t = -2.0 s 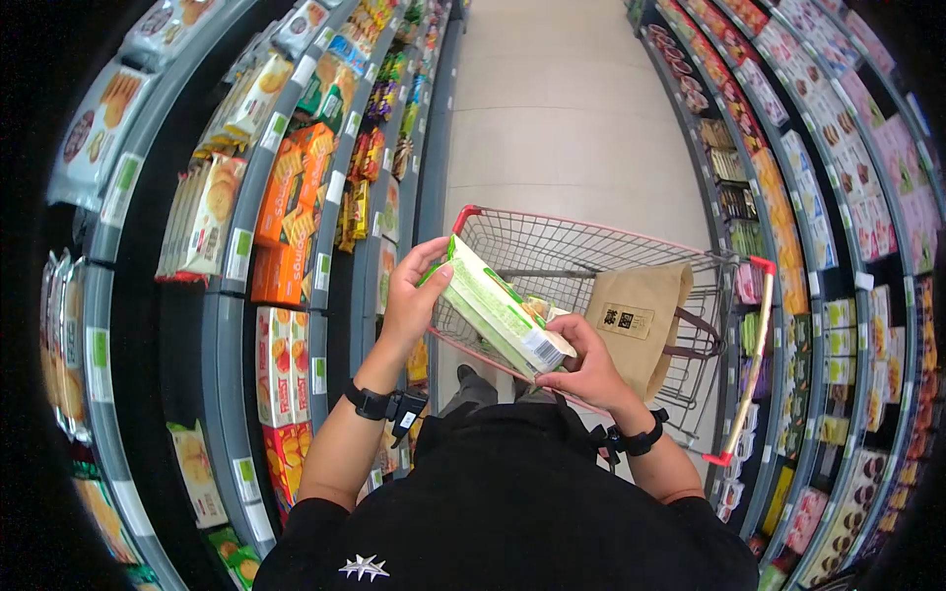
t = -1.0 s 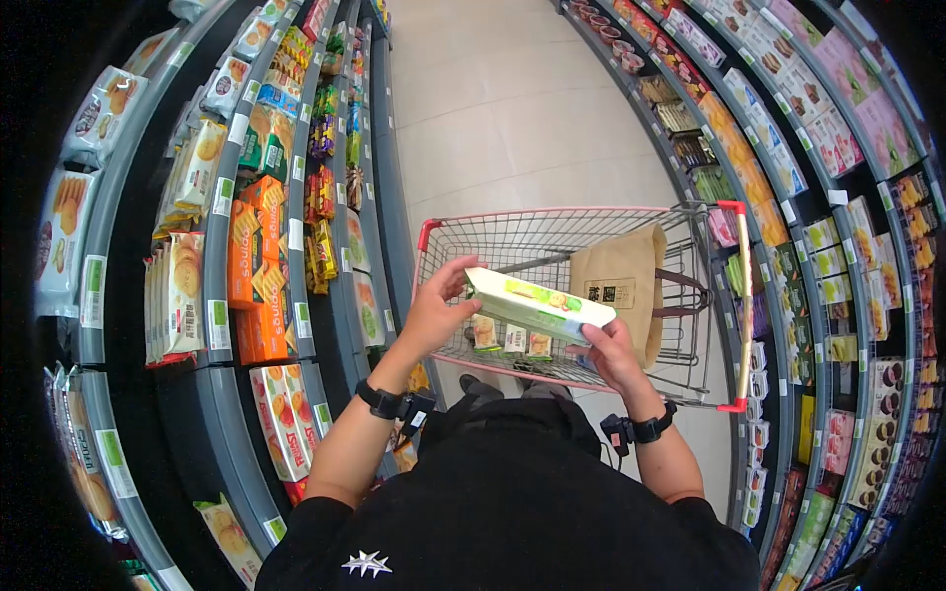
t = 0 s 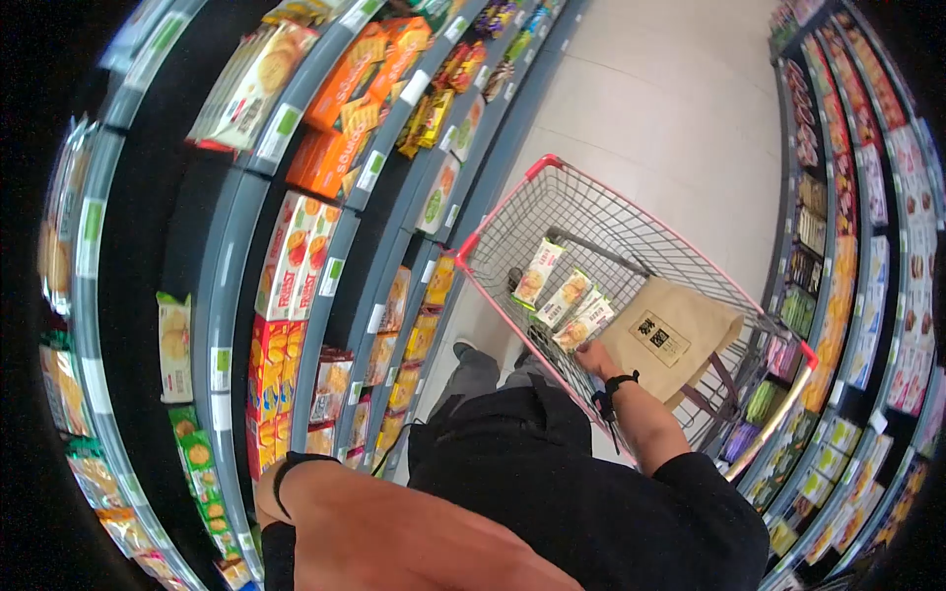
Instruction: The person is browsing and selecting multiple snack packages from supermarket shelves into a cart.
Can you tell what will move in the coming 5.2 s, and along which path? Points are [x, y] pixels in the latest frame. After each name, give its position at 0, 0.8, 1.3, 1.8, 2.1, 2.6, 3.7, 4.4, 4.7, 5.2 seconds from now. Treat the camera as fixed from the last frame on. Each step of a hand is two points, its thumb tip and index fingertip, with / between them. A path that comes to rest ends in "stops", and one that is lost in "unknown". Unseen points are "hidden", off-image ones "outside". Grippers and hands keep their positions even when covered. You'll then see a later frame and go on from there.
white and green biscuit pack: [176, 347] [176, 347] [176, 347] [179, 351] [180, 339] [188, 356] [353, 451] [464, 420] [469, 422] [456, 439]
left hand: outside outside outside outside outside [210, 562]/[191, 509] [320, 475]/[310, 451] [399, 439]/[404, 419] [401, 438]/[408, 417] [394, 460]/[392, 439]
right hand: [576, 354]/[579, 352] [405, 329]/[399, 319] [208, 419]/[182, 405] [175, 380]/[148, 377] [178, 367]/[150, 364] [175, 385]/[155, 381] [355, 483]/[339, 452] [512, 425]/[504, 404] [531, 432]/[524, 408] [505, 444]/[505, 438]

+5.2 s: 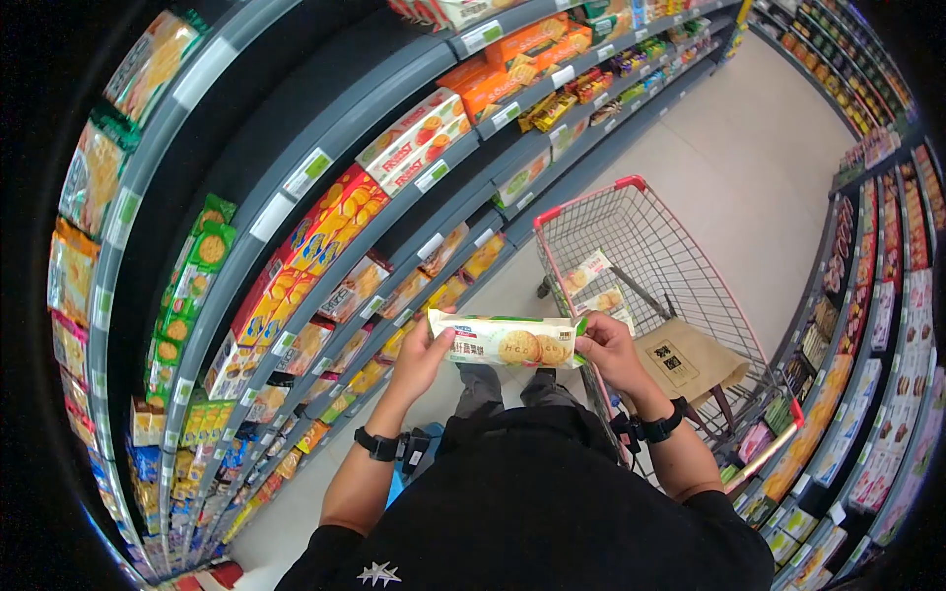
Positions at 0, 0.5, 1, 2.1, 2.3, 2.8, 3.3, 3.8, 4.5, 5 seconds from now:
white and green biscuit pack: [507, 341] [478, 356] [496, 335] [640, 311] [631, 317] hidden hidden hidden hidden hidden
left hand: [448, 328]/[450, 312] [417, 328]/[426, 328] [444, 311]/[438, 289] [518, 312]/[522, 304] [491, 327]/[496, 320] [445, 354]/[452, 346] [370, 357]/[377, 348] [203, 367]/[190, 354] [183, 360]/[167, 345] [183, 360]/[166, 344]
right hand: [572, 342]/[574, 336] [543, 373]/[533, 374] [565, 378]/[560, 380] [652, 318]/[654, 319] [642, 319]/[643, 319] [608, 333]/[607, 335] [492, 279]/[486, 268] [251, 305]/[232, 276] [212, 283]/[197, 248] [206, 266]/[208, 225]

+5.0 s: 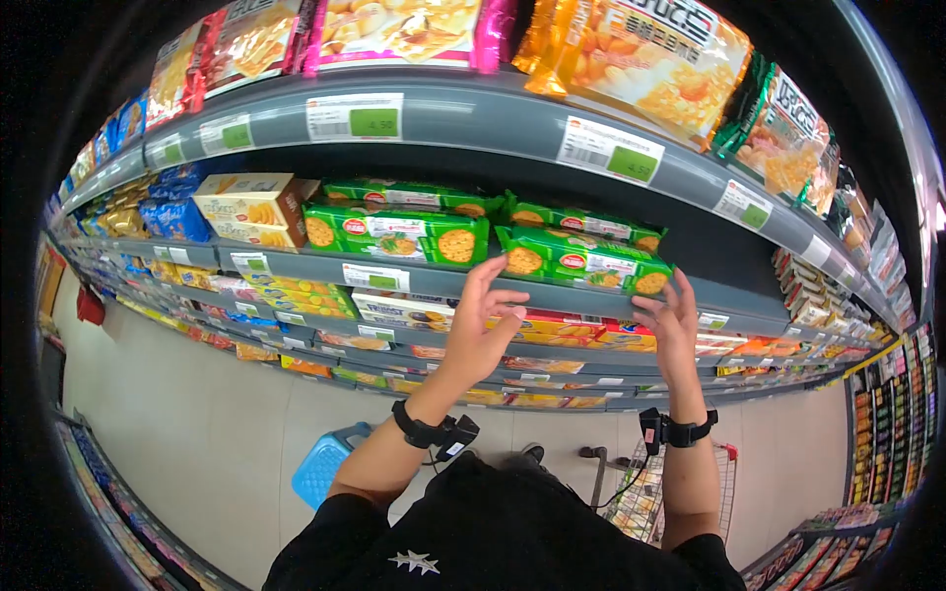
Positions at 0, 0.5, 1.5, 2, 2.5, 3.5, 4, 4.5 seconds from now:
green cracker pack: [582, 263] [596, 285] [550, 372] [545, 380] [543, 382] [563, 395] [603, 415] [708, 445]
left hand: [518, 312]/[502, 258] [498, 328]/[485, 271] [467, 360]/[466, 329] [463, 362]/[466, 334] [470, 370]/[469, 356] [470, 373]/[484, 357] [516, 384]/[528, 370] [657, 413]/[653, 401]
right hand: [658, 303]/[675, 269] [674, 338]/[688, 300] [631, 408]/[640, 405] [628, 399]/[647, 385] [625, 391]/[620, 377] [640, 432]/[654, 398] [657, 452]/[672, 422] [724, 485]/[740, 460]

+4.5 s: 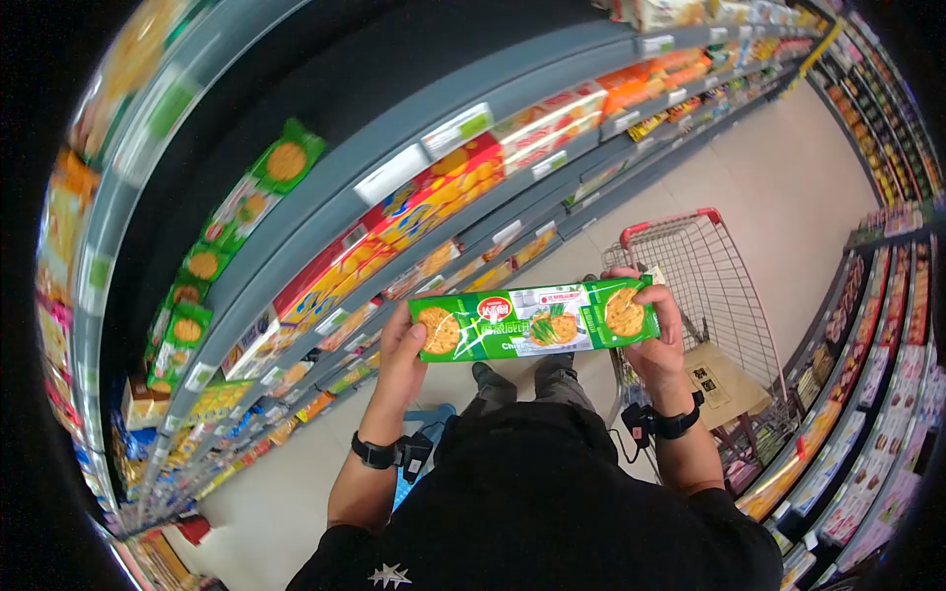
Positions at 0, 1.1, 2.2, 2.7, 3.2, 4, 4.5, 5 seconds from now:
green cracker pack: [532, 319] [685, 295] [679, 313] stops
green cracker pack: [248, 204] [248, 204] [248, 204] [248, 204] [248, 204] [243, 211] [279, 267] [405, 303]
left hand: [418, 324]/[434, 294] [692, 310]/[687, 292] [619, 300]/[618, 292] [515, 298]/[512, 276] [244, 336]/[220, 316] [203, 295]/[167, 279] [211, 355]/[172, 325] [309, 295]/[291, 260]
right hand: [633, 346]/[636, 298] [756, 281]/[750, 274] [695, 329]/[693, 332] [660, 253]/[657, 241] [426, 228]/[401, 186] [274, 199]/[279, 129] [323, 245]/[333, 160] [488, 366]/[495, 335]

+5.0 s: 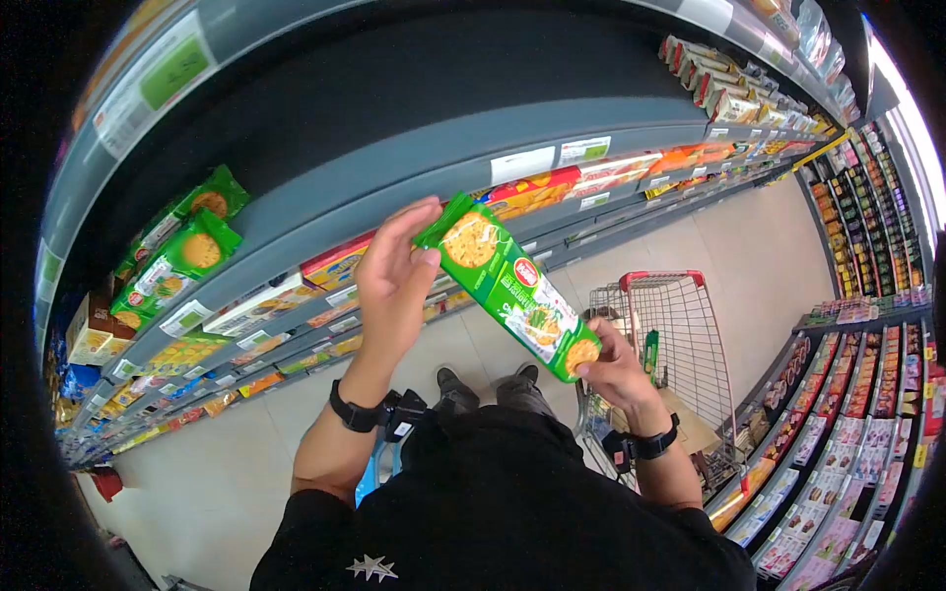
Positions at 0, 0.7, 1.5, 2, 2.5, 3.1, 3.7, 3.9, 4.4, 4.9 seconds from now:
green cracker pack: [514, 290] [686, 298] [727, 361] [728, 360] [726, 360] [717, 350] [704, 356] [604, 416] stops
wire shopping cart with red trim: [665, 381] [665, 381] [665, 381] [665, 381] [665, 381] [665, 381] [665, 381] [665, 381] [652, 403] [623, 420]
left hand: [439, 252]/[431, 206] [658, 233]/[659, 210] [679, 386]/[684, 365] [692, 374]/[691, 355] [711, 338]/[703, 332] [825, 362]/[825, 358] [854, 388]/[830, 401] [859, 466]/[851, 477] [237, 362]/[218, 325] [174, 300]/[147, 263]
right hand: [580, 364]/[587, 337] [658, 387]/[661, 365] [750, 331]/[738, 333] [745, 342]/[735, 341] [696, 375]/[691, 378] [688, 374]/[681, 376] [674, 373]/[665, 372] [660, 359]/[653, 359] [611, 374]/[631, 354] [585, 399]/[608, 374]

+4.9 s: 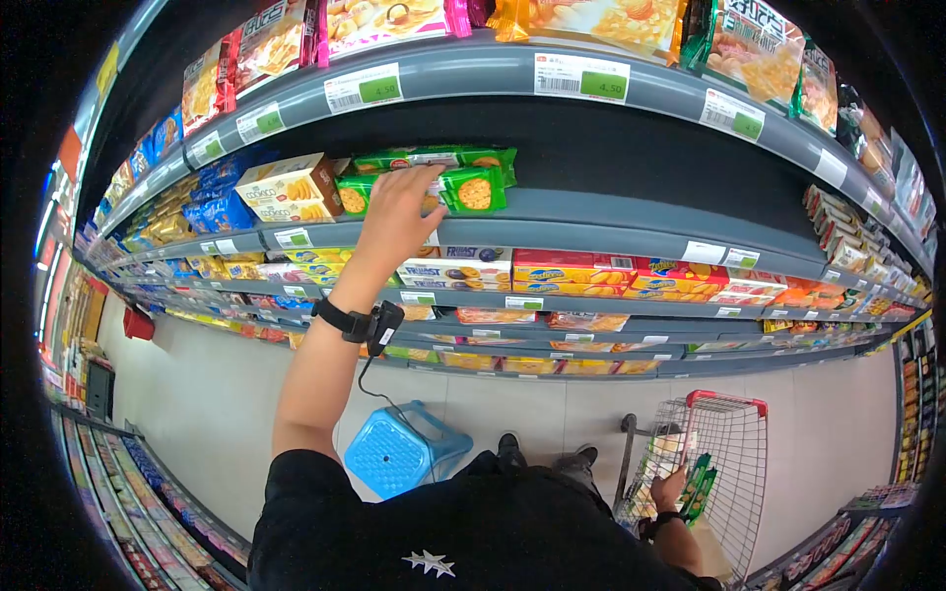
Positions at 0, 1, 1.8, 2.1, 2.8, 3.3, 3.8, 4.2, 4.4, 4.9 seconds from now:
green cracker pack: [421, 192] [416, 190] [497, 294] [589, 398] [585, 388] [593, 434] [611, 406] [604, 404] [618, 406] [661, 410]
wire shopping cart with red trim: [699, 485] [681, 481] stops
left hand: [441, 208]/[441, 167] [439, 206]/[442, 165] [518, 328]/[507, 258] [610, 399]/[619, 359] [603, 360]/[606, 344] [612, 431]/[620, 405] [570, 376]/[575, 347] [595, 339]/[596, 325] [625, 347]/[625, 330] [684, 358]/[682, 337]
right hand: [658, 480]/[686, 465] [632, 473]/[633, 458] [647, 443]/[648, 431] [643, 444]/[646, 403] [587, 465]/[592, 418] [646, 422]/[646, 395] [670, 428]/[669, 405] [635, 465]/[638, 435] [637, 476]/[637, 443] [684, 471]/[684, 441]

